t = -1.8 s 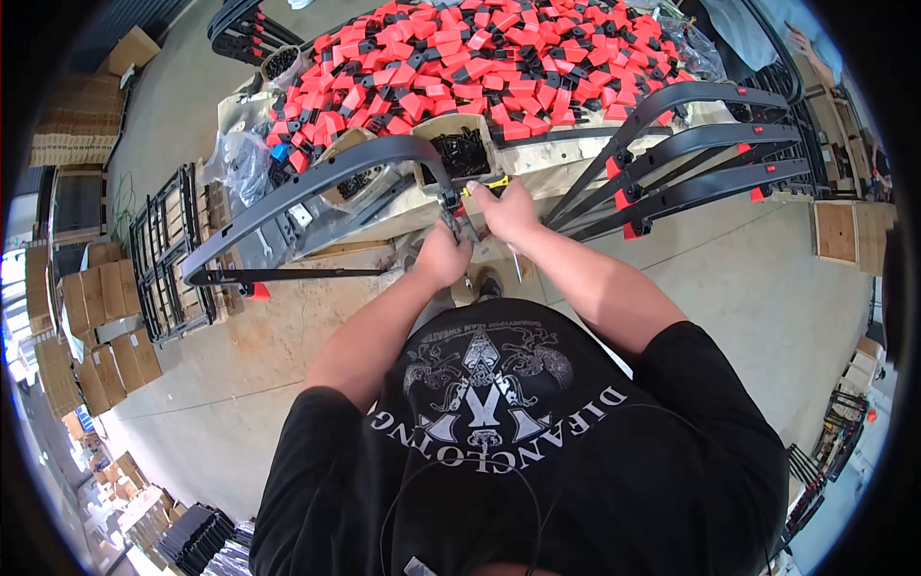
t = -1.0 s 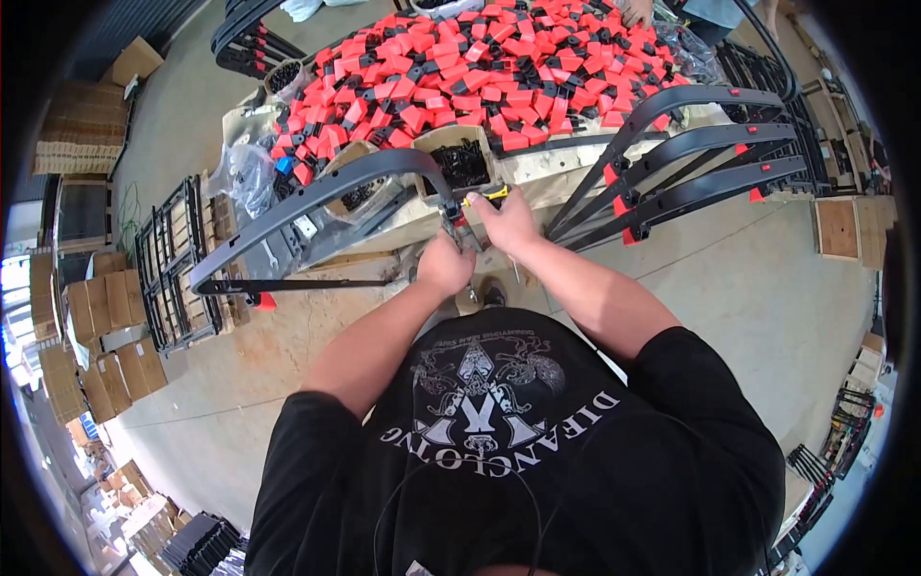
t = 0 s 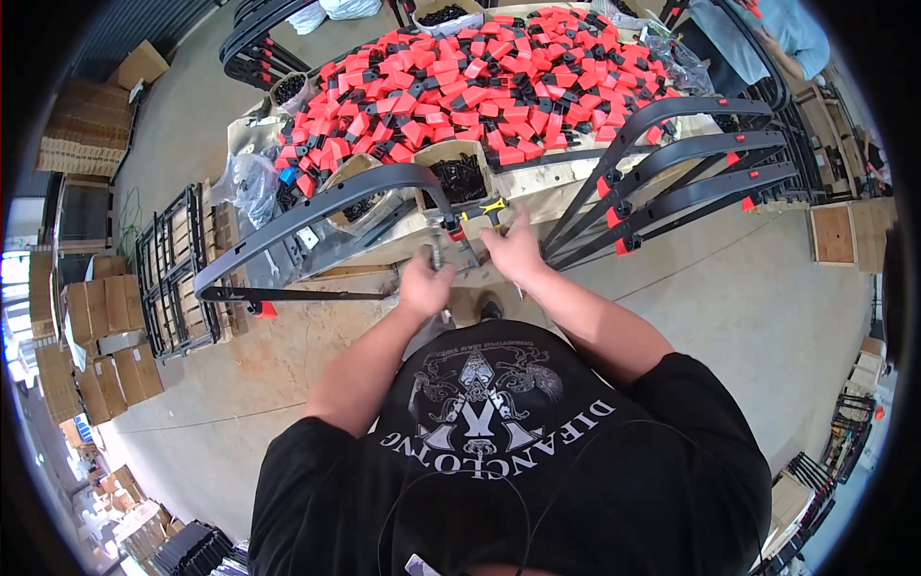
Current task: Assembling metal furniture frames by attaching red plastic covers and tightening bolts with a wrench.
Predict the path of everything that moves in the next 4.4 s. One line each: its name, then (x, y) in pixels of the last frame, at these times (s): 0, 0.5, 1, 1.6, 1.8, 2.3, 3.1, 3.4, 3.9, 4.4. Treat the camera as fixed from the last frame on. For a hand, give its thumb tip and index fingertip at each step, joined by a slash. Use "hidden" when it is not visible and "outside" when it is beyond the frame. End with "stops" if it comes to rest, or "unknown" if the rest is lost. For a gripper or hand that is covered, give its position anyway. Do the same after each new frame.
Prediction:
black metal frame with red covers: (305, 212) (318, 206) (338, 208) (353, 191) (352, 193) (364, 208) (356, 228) (368, 228) (365, 212) (382, 222)
silver open-end wrench: (436, 255) (269, 255) stops
yellow-handled T wrench: (492, 212) (534, 219) (424, 304) (411, 288) (490, 240) hidden hidden hidden hidden hidden
left hand: (447, 266)/(433, 261) (333, 268)/(328, 263) (335, 310)/(324, 293) (281, 322)/(267, 313) (280, 297)/(263, 296) (275, 289)/(270, 290) (270, 305)/(268, 313) (284, 310)/(280, 311) (288, 315)/(272, 298) (288, 298)/(282, 290)
right hand: (486, 232)/(511, 205) (500, 212)/(541, 198) (396, 307)/(404, 298) (403, 291)/(412, 279) (467, 243)/(500, 230) (457, 221)/(483, 212) (444, 228)/(465, 239) (457, 241)/(481, 229) (456, 225)/(477, 211) (458, 226)/(485, 210)

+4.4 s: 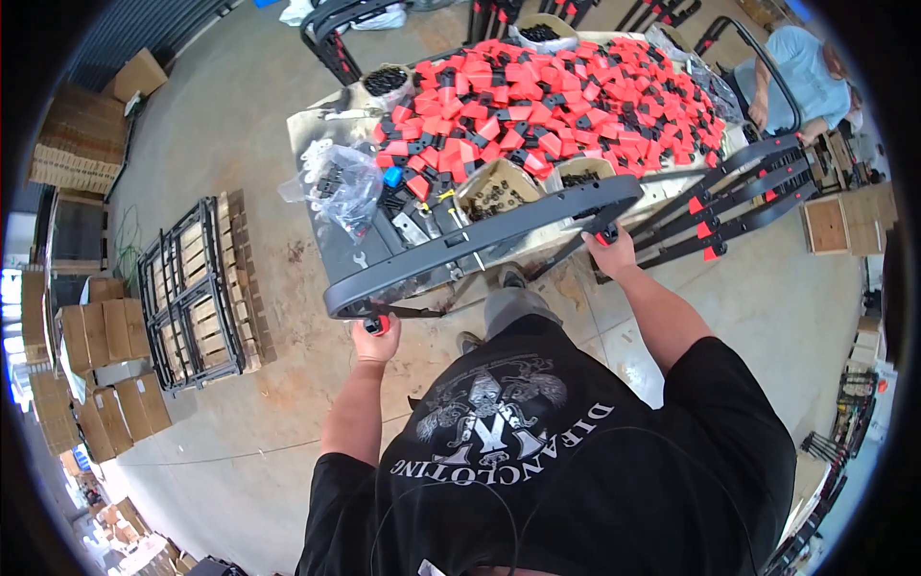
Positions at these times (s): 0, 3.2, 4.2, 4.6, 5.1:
black metal frame with red covers: (486, 233) (495, 223) (486, 219) (482, 222) (481, 213)
left hand: (391, 315)/(382, 306) (442, 248)/(433, 234) (428, 238)/(421, 227) (417, 238)/(416, 231) (434, 237)/(424, 207)
right hand: (585, 237)/(602, 223) (435, 174)/(443, 164) (413, 178)/(421, 168) (416, 178)/(419, 168) (429, 169)/(438, 158)

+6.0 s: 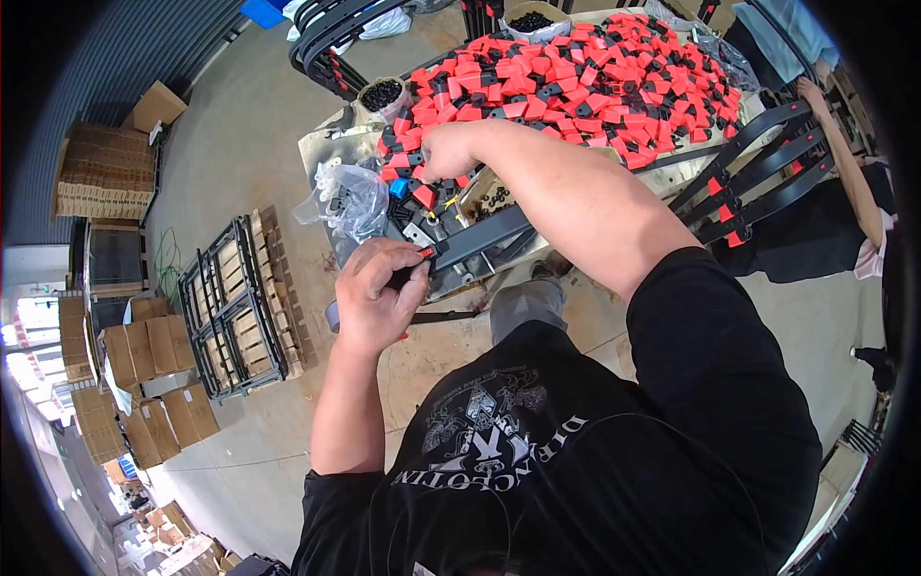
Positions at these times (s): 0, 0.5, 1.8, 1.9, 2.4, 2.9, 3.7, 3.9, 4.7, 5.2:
black metal frame with red covers: (475, 238) (479, 236) (472, 241) (472, 241) (512, 223) (505, 226) (478, 242) (478, 242) (478, 242) (464, 252)
small red plastic clip: (426, 252) (424, 256) (427, 254) (427, 254) hidden hidden (429, 254) (425, 253) (407, 253) (419, 243)
left hand: (422, 268)/(416, 260) (420, 269)/(409, 253) (372, 238)/(366, 222) (407, 212)/(402, 198) (519, 251)/(477, 232) (521, 240)/(484, 222) (417, 257)/(432, 245) (414, 263)/(432, 243) (406, 255)/(418, 235) (369, 273)/(361, 286)
right hand: (430, 184)/(440, 169) (428, 182)/(439, 168) (424, 184)/(436, 169) (425, 184)/(438, 169) (427, 184)/(440, 172) (428, 186)/(436, 171) (430, 181)/(439, 166) (427, 179)/(437, 164) (416, 181)/(420, 171) (436, 181)/(441, 166)

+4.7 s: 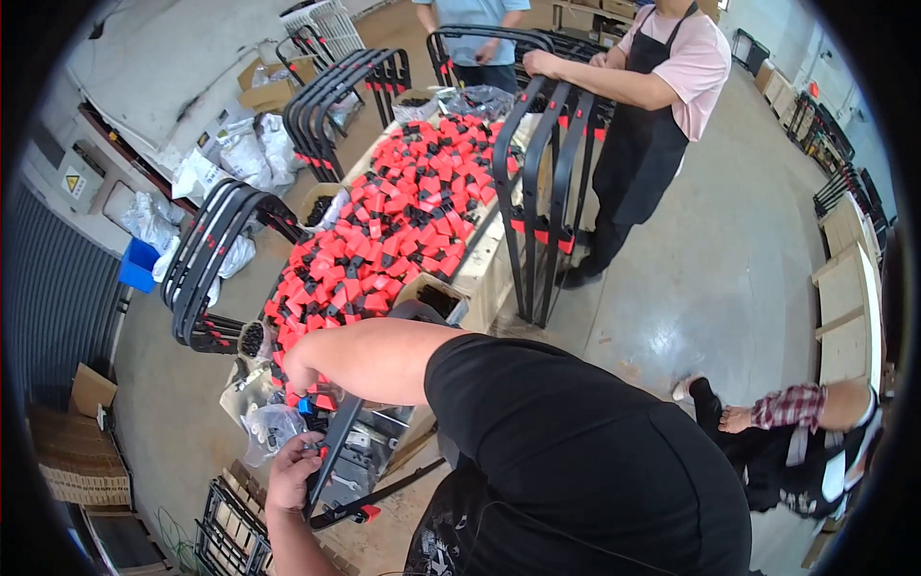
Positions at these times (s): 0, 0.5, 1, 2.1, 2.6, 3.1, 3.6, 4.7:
black metal frame with red covers: (340, 429) (339, 438) (420, 473) (672, 247) (657, 187) (660, 176) (627, 132) (594, 207)
small red plastic clip: (322, 452) (327, 441) (386, 465) (590, 318) (602, 225) (611, 213) (601, 133) hidden
left hand: (319, 455)/(321, 436) (305, 479)/(308, 490) (348, 497)/(343, 505) (494, 410)/(505, 421) (560, 287)/(573, 303) (578, 265)/(589, 286) (599, 177)/(600, 202) (546, 454)/(551, 453)
right hand: (308, 392)/(309, 380) (321, 384)/(320, 369) (377, 436)/(377, 415) (653, 182)/(651, 206) (650, 129)/(646, 132) (654, 139)/(631, 157) (639, 101)/(622, 122) (694, 213)/(683, 213)

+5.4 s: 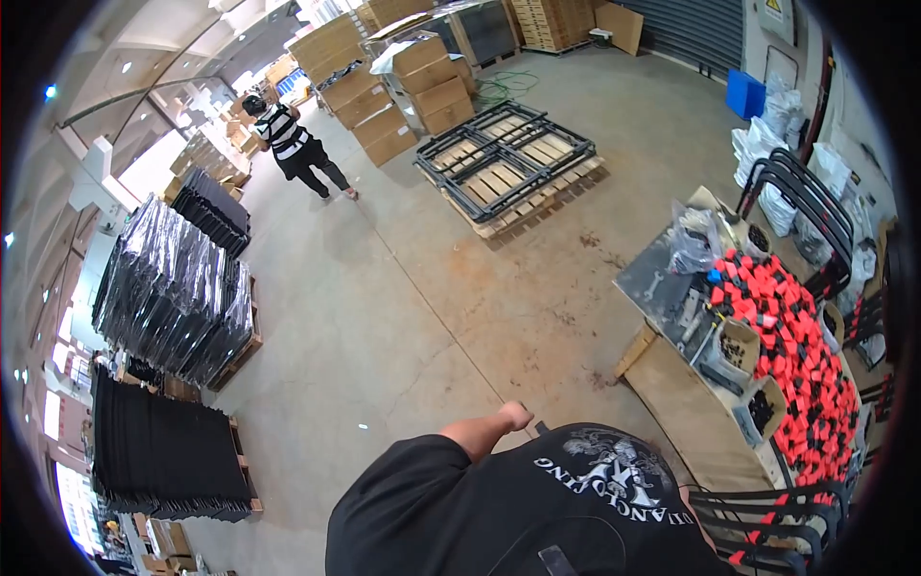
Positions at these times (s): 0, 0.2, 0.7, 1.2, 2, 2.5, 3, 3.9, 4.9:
bare black metal frame: (497, 148) (497, 148) (497, 148) (497, 148) (497, 148) (497, 148) (497, 148) (497, 148) (450, 105)
left hand: (531, 417)/(523, 419) (502, 394)/(494, 398) (438, 376)/(434, 385) (391, 317)/(386, 326) (403, 185)/(403, 191) (320, 229)/(319, 235) (357, 162)/(356, 168) (409, 162)/(406, 165) (409, 119)/(410, 121)
right hand: (663, 484)/(665, 491) (651, 445)/(656, 450) (544, 264)/(548, 267) (523, 251)/(530, 255) (510, 221)/(514, 226) (455, 140)/(459, 143) (392, 195)/(392, 200) (368, 227)/(365, 230) (437, 127)/(451, 125)

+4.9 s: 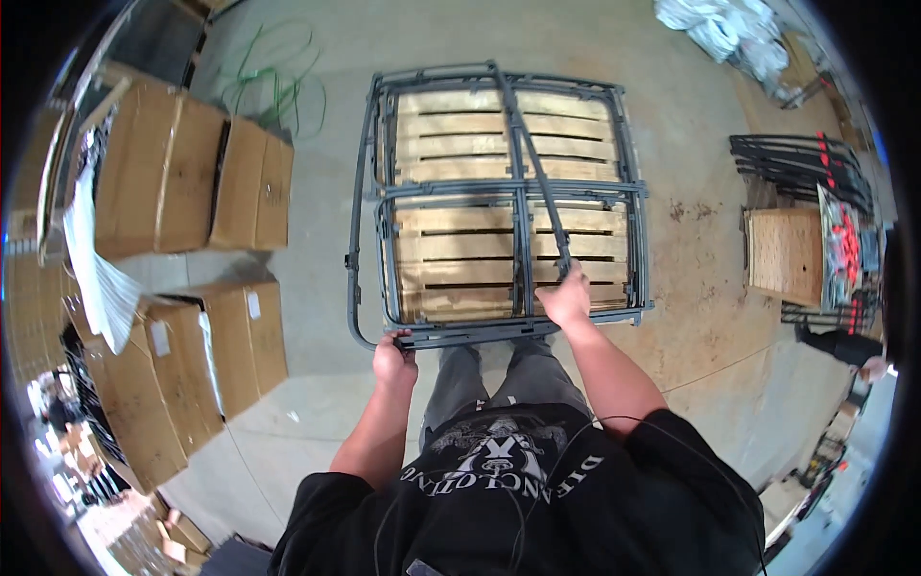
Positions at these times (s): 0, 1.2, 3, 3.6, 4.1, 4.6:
bare black metal frame: (449, 194) (756, 464) (837, 415) (839, 412) (856, 394) (850, 372)
left hand: (391, 329)/(397, 330) outside (821, 427)/(820, 426) (840, 405)/(843, 398) (856, 386)/(860, 379) (862, 366)/(862, 363)
right hand: (545, 292)/(579, 262) (623, 527)/(615, 524) (738, 484)/(736, 482) (795, 451)/(792, 450) (823, 426)/(820, 424) (842, 379)/(838, 379)

